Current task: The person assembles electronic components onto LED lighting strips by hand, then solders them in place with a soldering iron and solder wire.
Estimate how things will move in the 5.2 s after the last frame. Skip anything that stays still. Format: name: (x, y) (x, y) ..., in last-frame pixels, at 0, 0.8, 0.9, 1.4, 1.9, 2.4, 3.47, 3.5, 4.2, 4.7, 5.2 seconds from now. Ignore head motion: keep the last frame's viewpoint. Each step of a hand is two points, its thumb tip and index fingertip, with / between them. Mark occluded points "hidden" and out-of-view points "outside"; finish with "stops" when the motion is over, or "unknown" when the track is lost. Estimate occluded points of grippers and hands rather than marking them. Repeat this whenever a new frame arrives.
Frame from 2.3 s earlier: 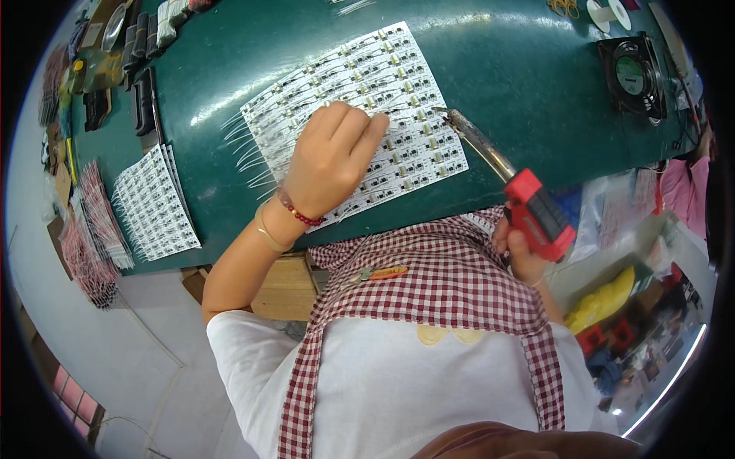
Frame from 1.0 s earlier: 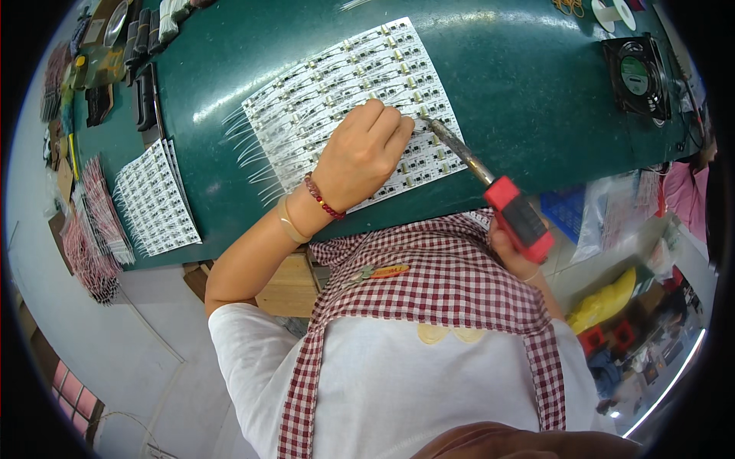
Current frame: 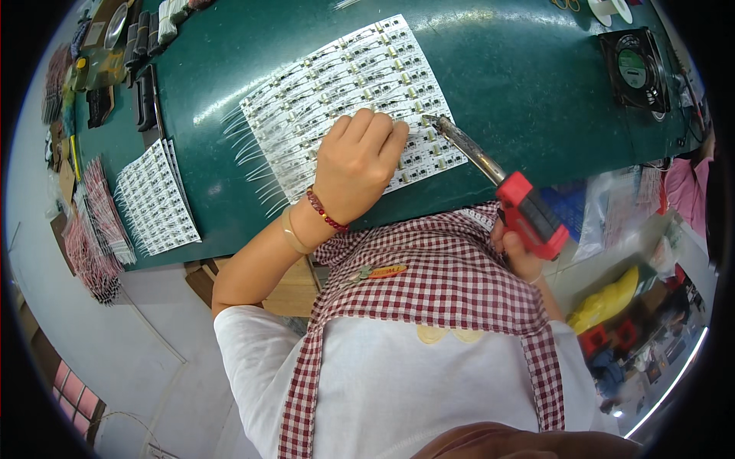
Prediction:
red soldering gun: (517, 196) (517, 199) (517, 199) (511, 203) (510, 205) (512, 206) (516, 207) (518, 207) (523, 208) (510, 210) (519, 214)
left hand: (390, 145)/(398, 128) (393, 144)/(401, 127) (393, 143)/(402, 126) (396, 150)/(407, 130) (395, 151)/(403, 129) (393, 155)/(404, 132) (396, 155)/(404, 135) (395, 155)/(404, 135) (389, 165)/(412, 147) (397, 156)/(417, 140) (395, 156)/(414, 140)

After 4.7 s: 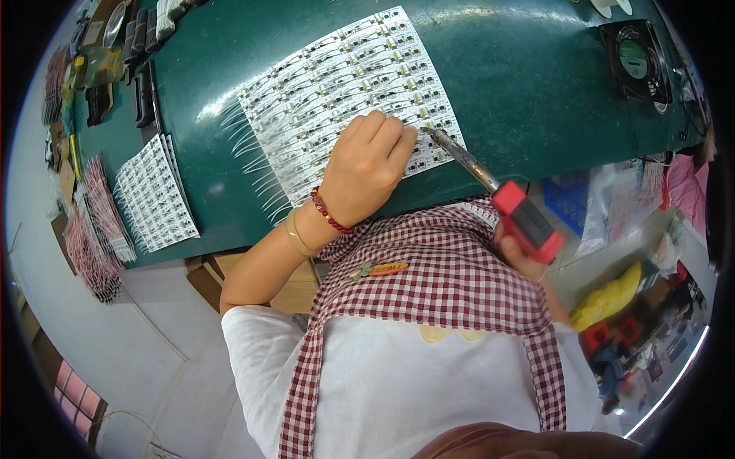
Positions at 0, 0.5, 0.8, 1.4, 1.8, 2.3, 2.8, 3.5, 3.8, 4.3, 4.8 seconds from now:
red soldering gun: (512, 203) (521, 207) (514, 207) (519, 208) (520, 208) (541, 174) (528, 152) (520, 194) (512, 200) (530, 204) (517, 207)
left hand: (396, 147)/(416, 130) (394, 147)/(412, 131) (395, 154)/(416, 137) (396, 153)/(416, 135) (399, 154)/(417, 135) (392, 156)/(407, 142) (397, 178)/(409, 166) (396, 148)/(408, 136) (397, 146)/(409, 136) (402, 144)/(413, 135) (403, 150)/(415, 142)
right hand: (494, 237)/(495, 223) (499, 240)/(502, 226) (497, 243)/(498, 228) (497, 240)/(500, 227) (500, 241)/(501, 229) (531, 214)/(507, 170) (521, 182)/(496, 157) (511, 236)/(502, 218) (493, 237)/(495, 224) (503, 246)/(500, 231) (496, 239)/(498, 228)

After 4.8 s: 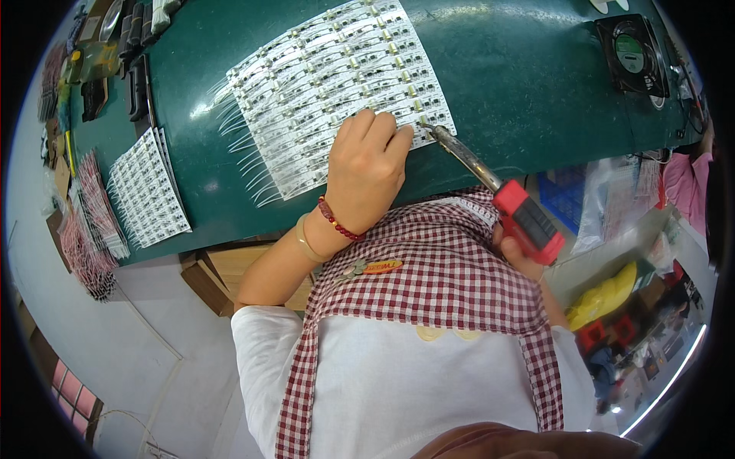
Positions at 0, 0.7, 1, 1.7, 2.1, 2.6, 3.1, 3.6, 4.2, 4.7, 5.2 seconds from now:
red soldering gun: (513, 202) (520, 203) (516, 207) (518, 210) (514, 210) (518, 211) (514, 211) (514, 216) (528, 214) (560, 183) (578, 166)
left hand: (397, 141)/(410, 133) (396, 144)/(404, 137) (398, 148)/(407, 137) (395, 149)/(414, 138) (395, 149)/(414, 140) (396, 146)/(411, 142) (397, 146)/(406, 141) (397, 153)/(409, 147) (398, 155)/(408, 148) (354, 88)/(349, 85) outside
right hand: (492, 234)/(494, 223) (497, 239)/(497, 226) (496, 239)/(498, 225) (494, 239)/(497, 229) (493, 241)/(495, 229) (494, 242)/(497, 231) (494, 242)/(496, 229) (496, 247)/(497, 238) (504, 246)/(504, 235) (552, 221)/(533, 185) (571, 202)/(554, 169)

